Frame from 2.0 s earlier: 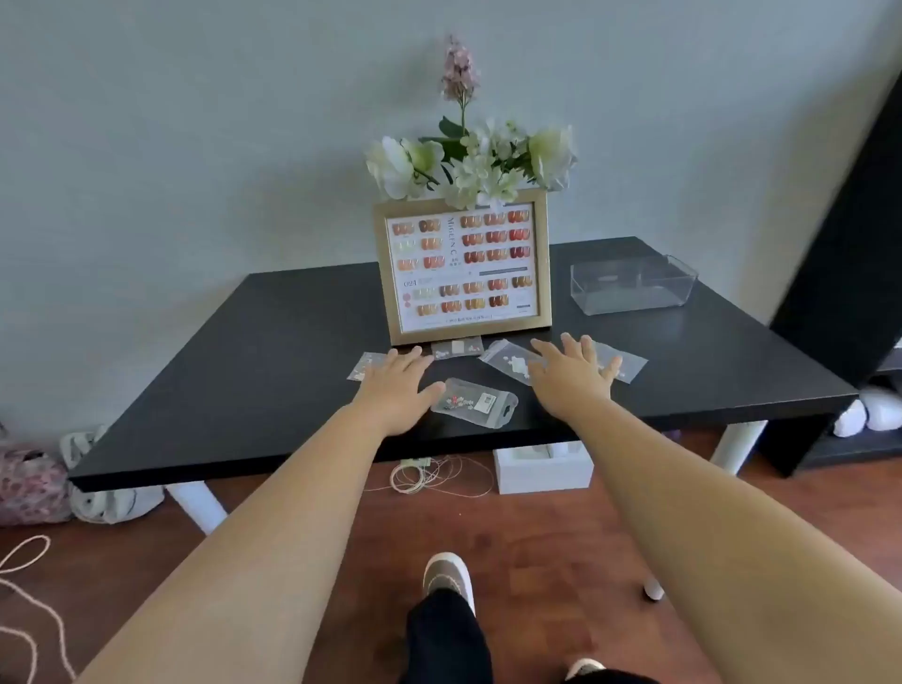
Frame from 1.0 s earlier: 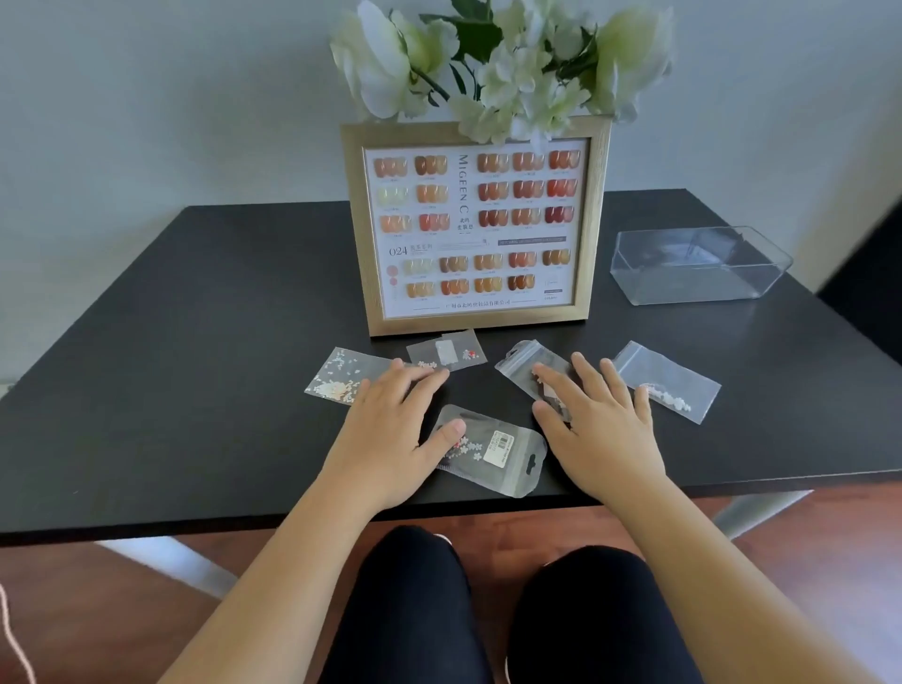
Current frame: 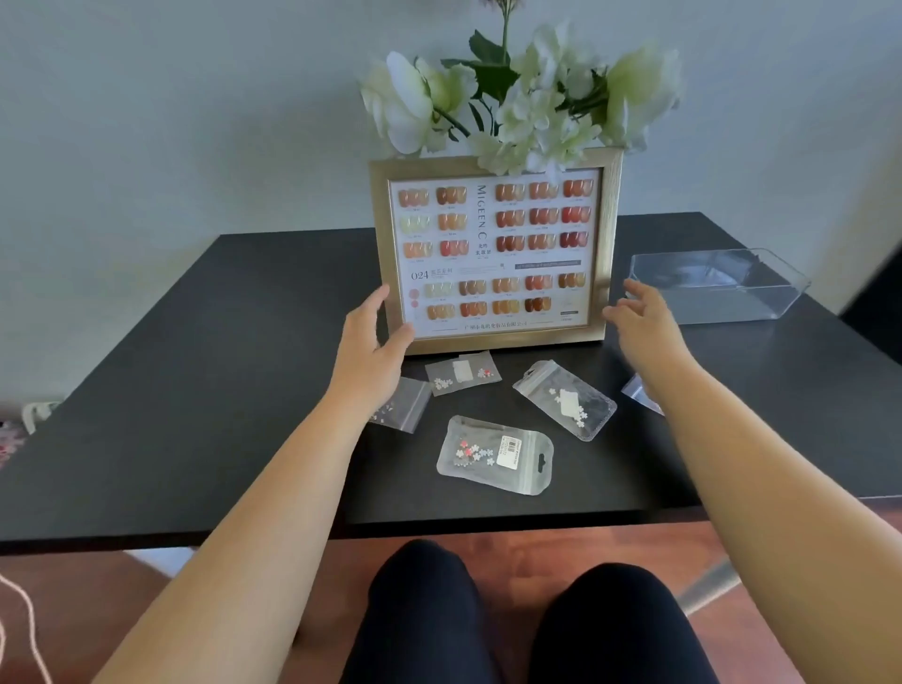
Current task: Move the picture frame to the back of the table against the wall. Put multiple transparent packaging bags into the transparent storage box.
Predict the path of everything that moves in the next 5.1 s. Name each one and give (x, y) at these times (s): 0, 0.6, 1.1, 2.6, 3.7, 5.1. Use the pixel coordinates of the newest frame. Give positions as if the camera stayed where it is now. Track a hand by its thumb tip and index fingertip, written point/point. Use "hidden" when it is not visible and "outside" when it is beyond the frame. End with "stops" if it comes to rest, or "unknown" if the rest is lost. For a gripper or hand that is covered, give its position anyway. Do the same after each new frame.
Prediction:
gold picture frame with nail color chart: (496, 252) (463, 252) (287, 267) (296, 179) (318, 194) (315, 197)
clear zip bag of iridescent sequins: (396, 403) (396, 403) (396, 403) (396, 403) (396, 403) (376, 396)
left hand: (411, 322)/(388, 282) (391, 294)/(348, 255) (210, 330)/(119, 303) (235, 201)/(234, 200) (269, 243)/(245, 214) (372, 421)/(370, 372)
right hand: (610, 306)/(625, 280) (580, 290)/(576, 267) (441, 294)/(427, 264) (378, 201)/(379, 184) (406, 229)/(405, 215) (476, 389)/(470, 355)

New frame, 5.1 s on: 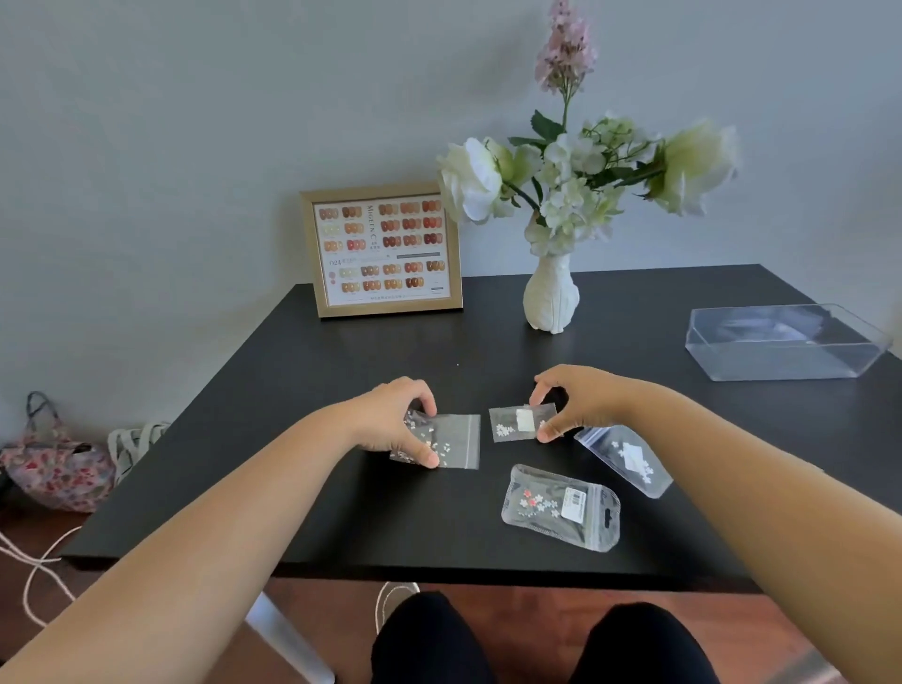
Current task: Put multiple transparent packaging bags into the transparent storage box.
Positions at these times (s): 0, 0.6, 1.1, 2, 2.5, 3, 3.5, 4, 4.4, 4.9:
clear zip bag of iridescent sequins: (440, 440) (490, 388) (645, 353) (772, 325) (780, 351) hidden hidden hidden hidden hidden
tiny clear bag with white label: (523, 422) (603, 383) (751, 334) (791, 363) hidden hidden hidden hidden hidden hidden
rounded clear pouch of white charms: (629, 457) (629, 457) (629, 457) (629, 457) (629, 457) (628, 456) (639, 401) (733, 312) (758, 288) (770, 328)
square zip bag of white beads: (745, 462) (745, 462) (745, 462) (745, 462) (745, 462) (748, 462) (756, 432) (798, 314) (782, 338) hidden
left hand: (438, 464)/(435, 417) (489, 384)/(493, 347) (636, 349)/(652, 334) (765, 309)/(769, 305) (725, 336)/(737, 333) (633, 464)/(651, 426) (641, 415)/(644, 399) (705, 313)/(730, 309) (742, 290)/(741, 264) (755, 307)/(760, 306)
right hand: (538, 438)/(530, 404) (619, 384)/(614, 379) (783, 335)/(777, 328) (842, 332)/(806, 342) (839, 339)/(817, 327) (750, 474)/(767, 438) (757, 449)/(773, 435) (854, 298)/(815, 305) (821, 321)/(796, 334) (841, 329)/(828, 308)

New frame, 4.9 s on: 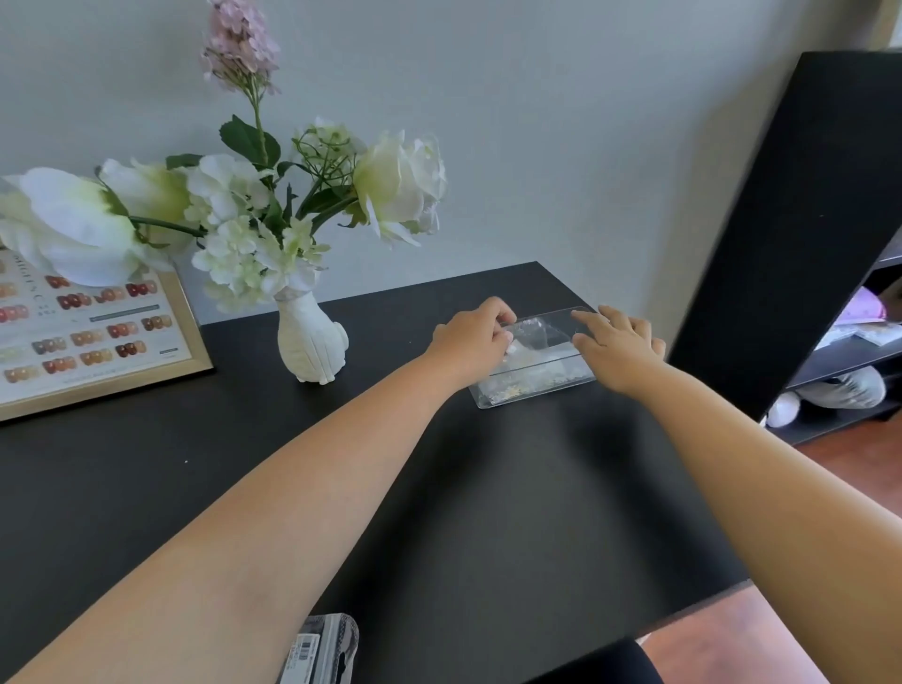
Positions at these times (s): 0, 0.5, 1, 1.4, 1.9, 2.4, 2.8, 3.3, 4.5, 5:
rounded clear pouch of white charms: (524, 346) (520, 376) hidden hidden hidden hidden hidden hidden hidden hidden
clear barcode pouch of flower charms: (316, 653) (316, 653) (283, 660) (300, 630) (348, 559) (468, 349) (526, 328) (524, 368) stops
left hand: (505, 328)/(512, 324) (437, 403)/(445, 394) outside/(328, 600) (314, 663)/(312, 589) (368, 545)/(364, 523) (458, 321)/(456, 316) (508, 304)/(530, 309) (513, 338)/(524, 338) (332, 432)/(331, 397) (273, 395)/(270, 374)
right hand: (583, 335)/(574, 313) (567, 350)/(557, 326) (521, 444)/(500, 436) (520, 444)/(500, 428) (531, 443)/(527, 399) (564, 427)/(577, 355) (567, 408)/(582, 338) (571, 405)/(584, 340) (468, 442)/(435, 407) (371, 386)/(367, 353)

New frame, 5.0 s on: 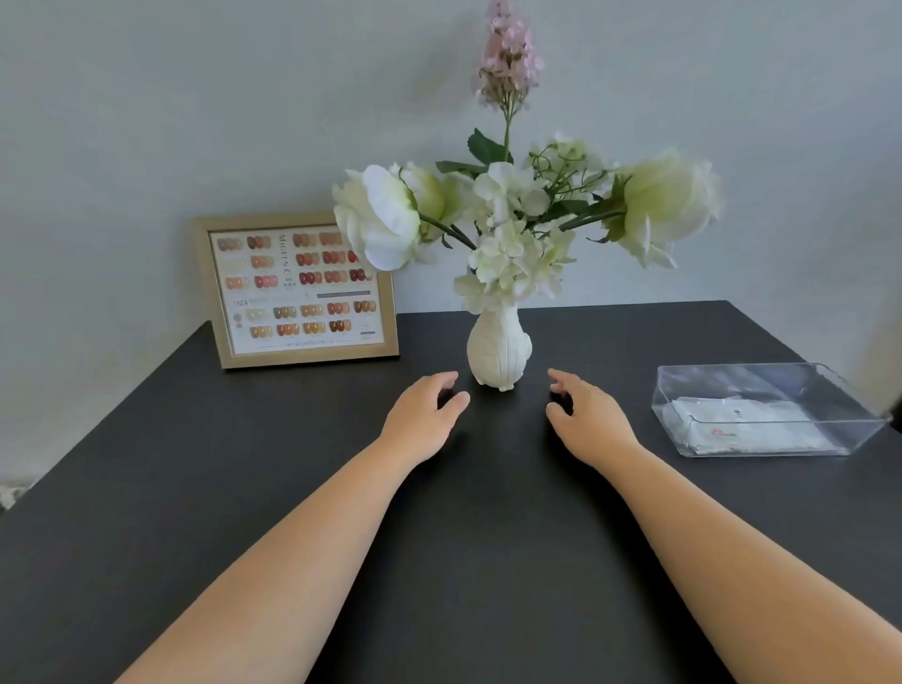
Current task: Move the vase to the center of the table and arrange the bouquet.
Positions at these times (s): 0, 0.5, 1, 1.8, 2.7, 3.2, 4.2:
white cat-shaped vase: (498, 347) (495, 346) (495, 345) (489, 314) (486, 296) stops
white and pink flower bouquet: (514, 212) (508, 212) (494, 213) (488, 191) (488, 158) (494, 149) (494, 159)
left hand: (462, 393)/(455, 372) (489, 365)/(471, 342) (489, 366)/(475, 339) (484, 332)/(463, 308) (490, 250)/(445, 168) (472, 186)/(471, 147) (454, 178)/(440, 163)
right hand: (554, 404)/(551, 369) (517, 369)/(525, 340) (519, 365)/(520, 343) (513, 330)/(511, 321) (555, 191)/(634, 132) (516, 137)/(538, 82) (513, 217)/(508, 184)

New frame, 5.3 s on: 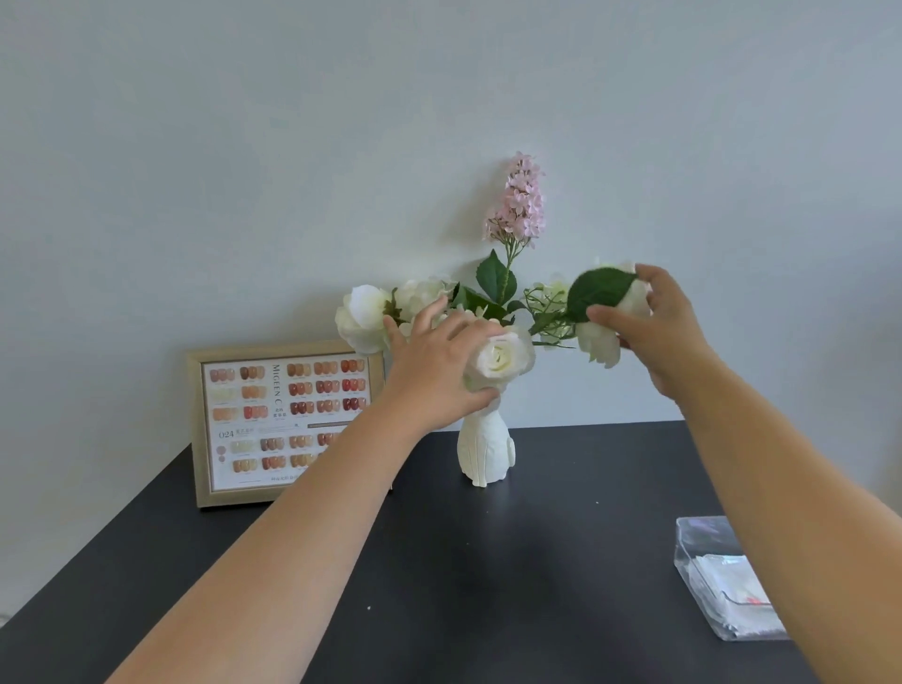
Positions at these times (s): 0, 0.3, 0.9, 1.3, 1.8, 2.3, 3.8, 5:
white and pink flower bouquet: (493, 322) (481, 313) (470, 318) (472, 317) (480, 314) (472, 313) (479, 324) (491, 321)
left hand: (500, 393)/(503, 332) (489, 385)/(494, 340) (495, 384)/(496, 342) (493, 388)/(506, 341) (492, 367)/(482, 310) (486, 351)/(460, 308) (414, 339)/(412, 317) (453, 299)/(444, 276)
right hand: (589, 310)/(621, 273) (516, 261)/(533, 218) (463, 313)/(481, 289) (476, 244)/(494, 269) (542, 330)/(556, 302) (519, 341)/(528, 348) (543, 352)/(524, 322) (488, 258)/(517, 261)

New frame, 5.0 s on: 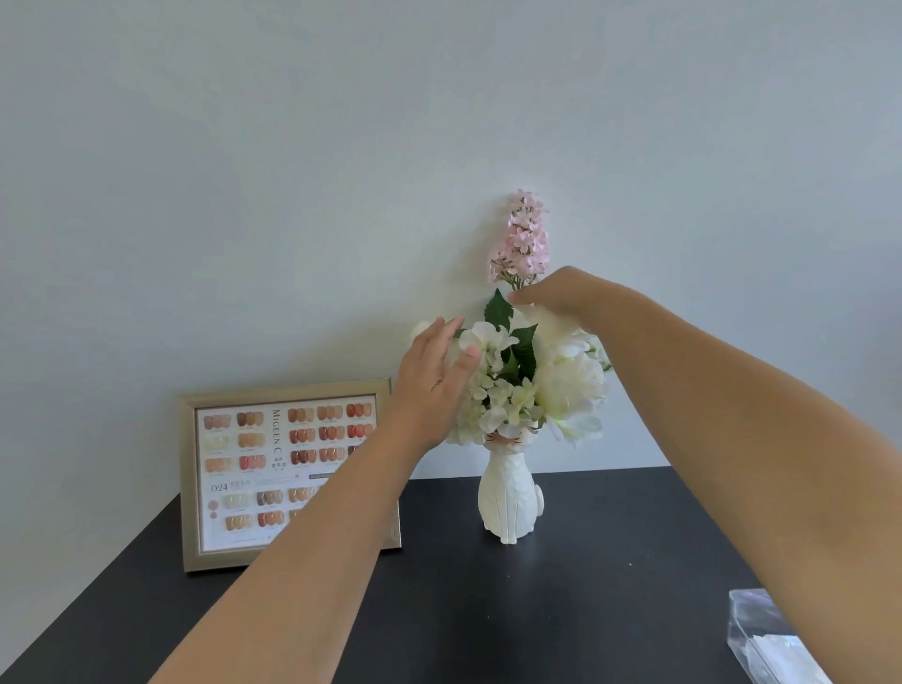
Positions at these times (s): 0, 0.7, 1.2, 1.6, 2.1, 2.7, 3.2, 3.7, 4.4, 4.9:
left hand: (473, 343)/(460, 316) (487, 357)/(473, 314) (480, 358)/(440, 316) (407, 319)/(392, 314) (449, 347)/(446, 337) (410, 325)/(443, 335) (435, 337)/(446, 323) (429, 347)/(443, 330) (401, 331)/(410, 325) (436, 324)/(439, 321)
right hand: (506, 296)/(534, 298) (516, 334)/(523, 332) (517, 325)/(529, 328) (541, 331)/(549, 310) (543, 340)/(547, 314) (589, 319)/(575, 309) (575, 346)/(565, 324) (581, 353)/(573, 329) (594, 328)/(581, 344) (540, 286)/(525, 317)

